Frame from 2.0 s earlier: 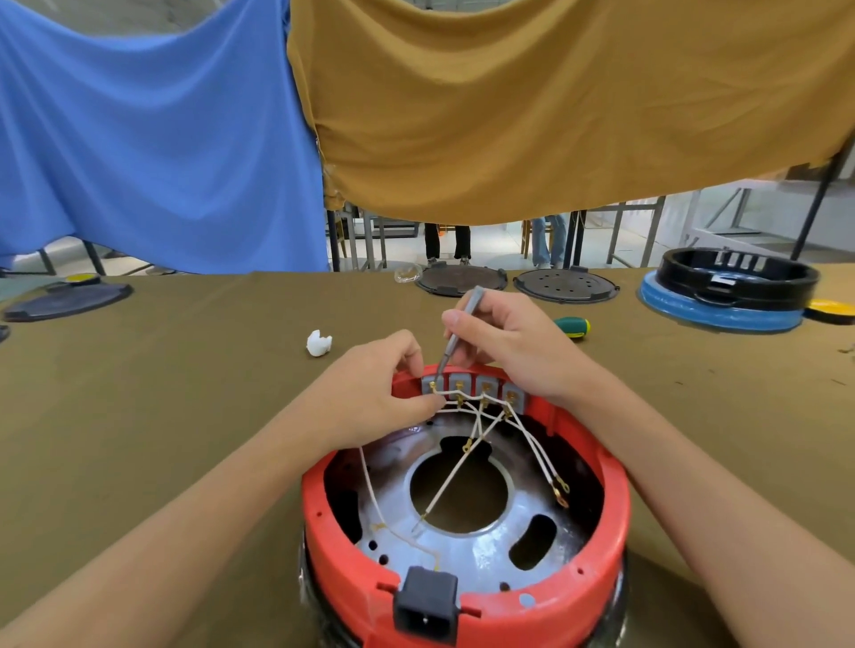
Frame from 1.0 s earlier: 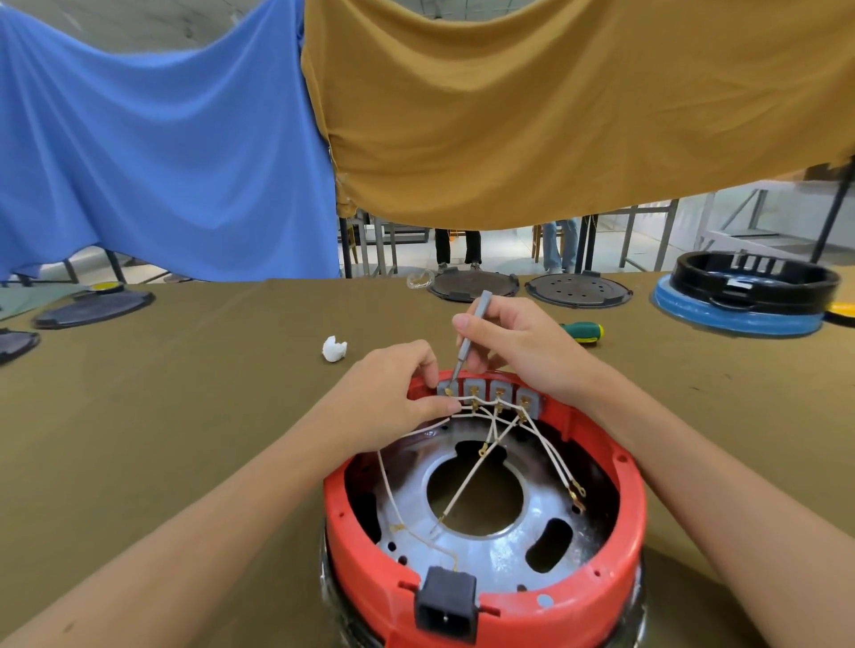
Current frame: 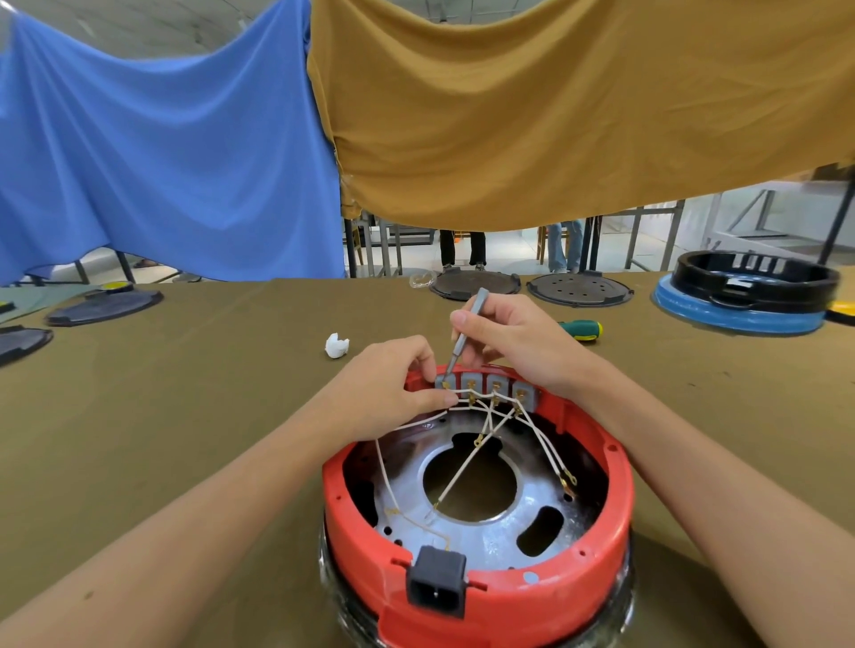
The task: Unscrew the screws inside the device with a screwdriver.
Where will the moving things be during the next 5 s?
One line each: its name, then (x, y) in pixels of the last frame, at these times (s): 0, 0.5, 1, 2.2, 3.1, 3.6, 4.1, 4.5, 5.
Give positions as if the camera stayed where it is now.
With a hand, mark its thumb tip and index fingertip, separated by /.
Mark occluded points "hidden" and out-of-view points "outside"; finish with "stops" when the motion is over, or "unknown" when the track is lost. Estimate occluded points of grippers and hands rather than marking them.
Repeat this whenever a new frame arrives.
red round appliance base with wires: (477, 508) (477, 507) (474, 508) (383, 487) stops
slim gray screwdriver: (466, 331) (468, 332) (470, 327) (492, 325) (483, 345) (482, 343) (489, 339) (486, 340) (490, 346)
left hand: (457, 392)/(431, 380) (459, 395)/(432, 381) (459, 393)/(458, 394) (433, 367)/(425, 341) (455, 390)/(457, 400) (455, 387)/(459, 399) (452, 392)/(457, 400) stops
right hand: (453, 312)/(455, 338) (454, 310)/(456, 341) (455, 311)/(456, 339) (484, 294)/(480, 329) (469, 313)/(480, 351) (467, 312)/(480, 350) (474, 309)/(484, 348) (473, 308)/(484, 346) (481, 313)/(482, 350)

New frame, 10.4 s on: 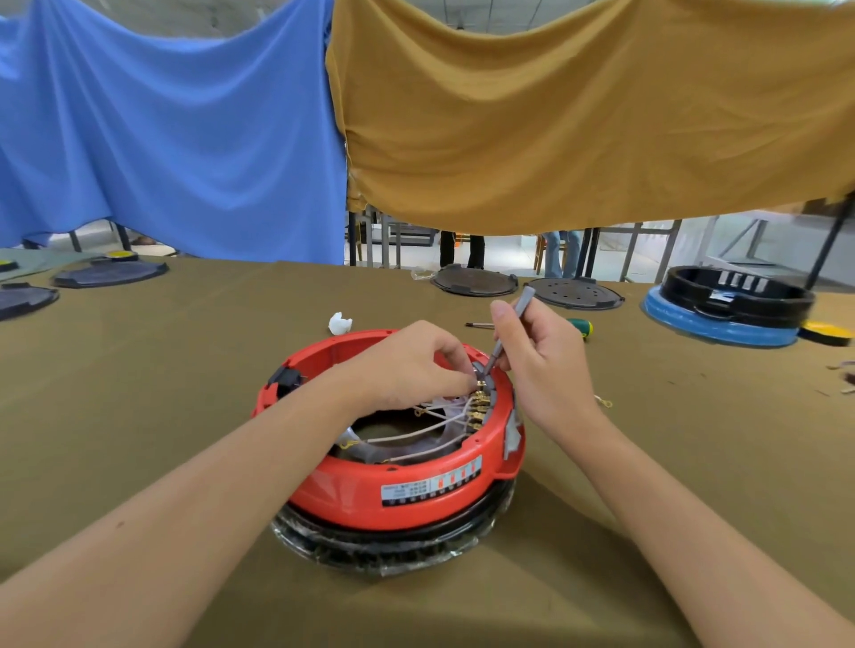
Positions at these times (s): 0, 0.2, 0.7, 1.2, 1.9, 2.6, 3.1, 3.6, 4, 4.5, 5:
right hand: (498, 302)/(504, 345) (498, 302)/(508, 346) (498, 303)/(505, 346) (510, 300)/(508, 340) (508, 300)/(506, 344) (505, 303)/(507, 346) (516, 308)/(507, 349) (510, 301)/(513, 346) (515, 305)/(507, 348) (508, 303)/(509, 346) (516, 304)/(508, 349)

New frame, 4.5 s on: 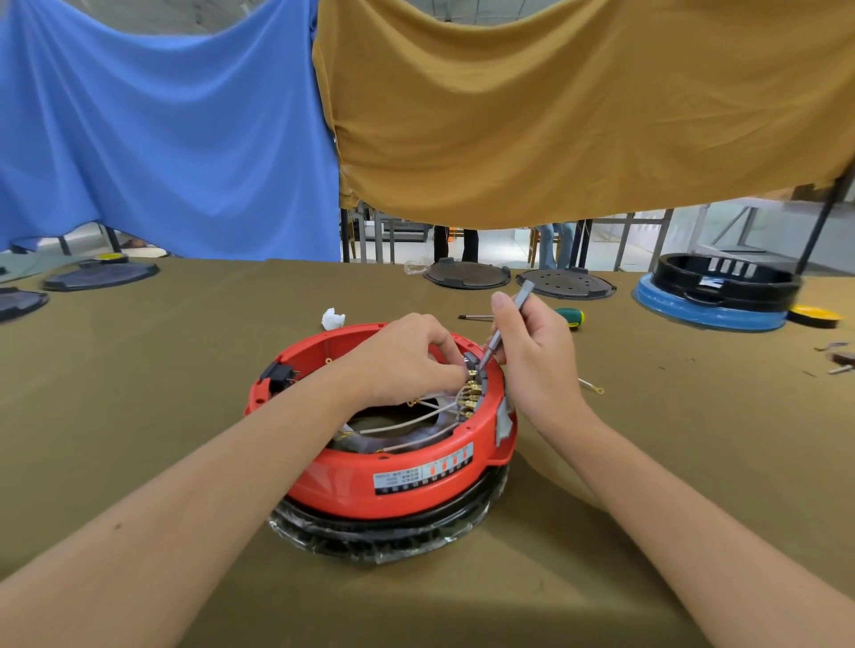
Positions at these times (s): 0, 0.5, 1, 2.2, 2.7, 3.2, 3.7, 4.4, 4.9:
right hand: (498, 292)/(499, 334) (506, 293)/(499, 338) (501, 302)/(498, 339) (502, 300)/(496, 340) (506, 298)/(496, 336) (505, 293)/(496, 333) (505, 295)/(496, 334) (509, 295)/(499, 334) (477, 302)/(480, 328)

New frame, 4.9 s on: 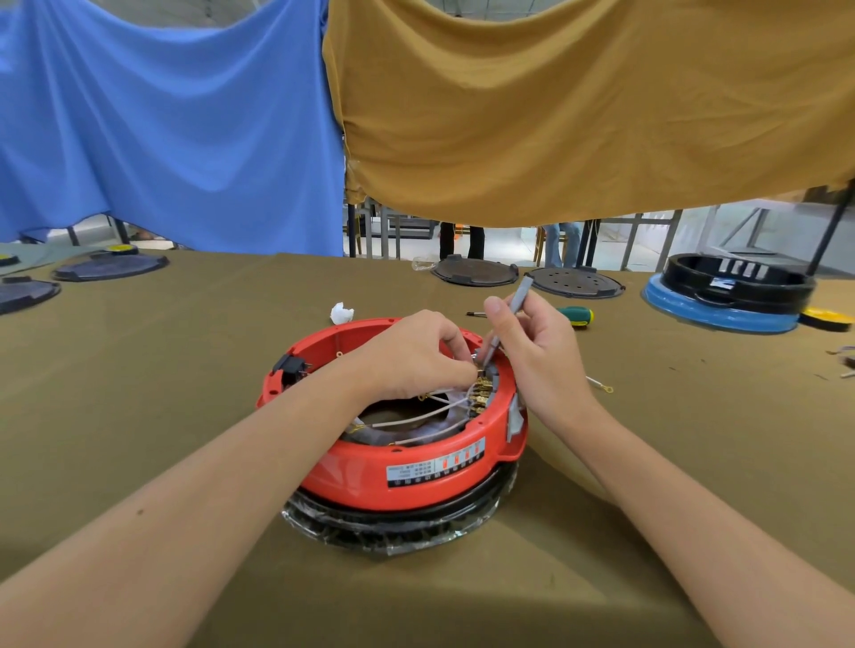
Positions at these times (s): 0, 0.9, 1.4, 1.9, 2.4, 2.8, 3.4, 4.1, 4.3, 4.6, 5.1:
red round appliance base with wires: (394, 430) (395, 430) (394, 431) (394, 430) (395, 430) (394, 430) (395, 430) (386, 431) (378, 426) (363, 418) (364, 421)
slim gray screwdriver: (506, 322) (508, 311) (505, 315) (509, 320) (516, 323) (514, 322) (527, 307) (500, 316) (492, 313) (495, 317) (504, 312)
left hand: (473, 372)/(472, 373) (474, 373)/(473, 375) (474, 373)/(473, 376) (475, 374)/(473, 377) (476, 375)/(472, 378) (476, 369)/(468, 370) (495, 337)/(489, 346) (370, 338)/(390, 303) (299, 343)/(355, 318) (318, 337)/(323, 324) (431, 348)/(438, 356)
right hand: (490, 299)/(492, 325) (494, 292)/(498, 313) (495, 292)/(496, 317) (506, 293)/(496, 317) (520, 292)/(503, 319) (516, 294)/(501, 320) (536, 283)/(510, 304) (503, 305)/(491, 309) (501, 314)/(504, 303) (498, 318)/(510, 301) (499, 301)/(512, 285)

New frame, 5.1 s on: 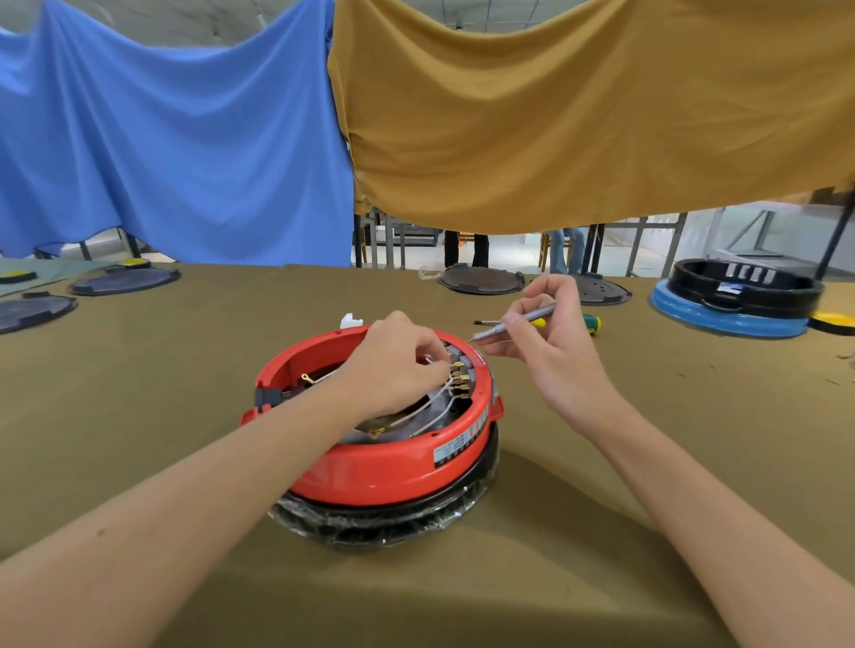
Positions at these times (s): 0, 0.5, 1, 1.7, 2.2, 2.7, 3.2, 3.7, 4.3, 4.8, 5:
slim gray screwdriver: (513, 322) (496, 335) (474, 348) (465, 331) (458, 319) (475, 315) (469, 332) (477, 314) (468, 315) (460, 315) (475, 314)
right hand: (508, 312)/(521, 296) (489, 323)/(494, 314) (468, 339)/(465, 326) (448, 339)/(431, 300) (464, 333)/(455, 313) (462, 314)/(472, 301) (472, 330)/(469, 315) (469, 318)/(469, 304) (463, 321)/(462, 309) (456, 320)/(451, 301) (464, 310)/(471, 295)

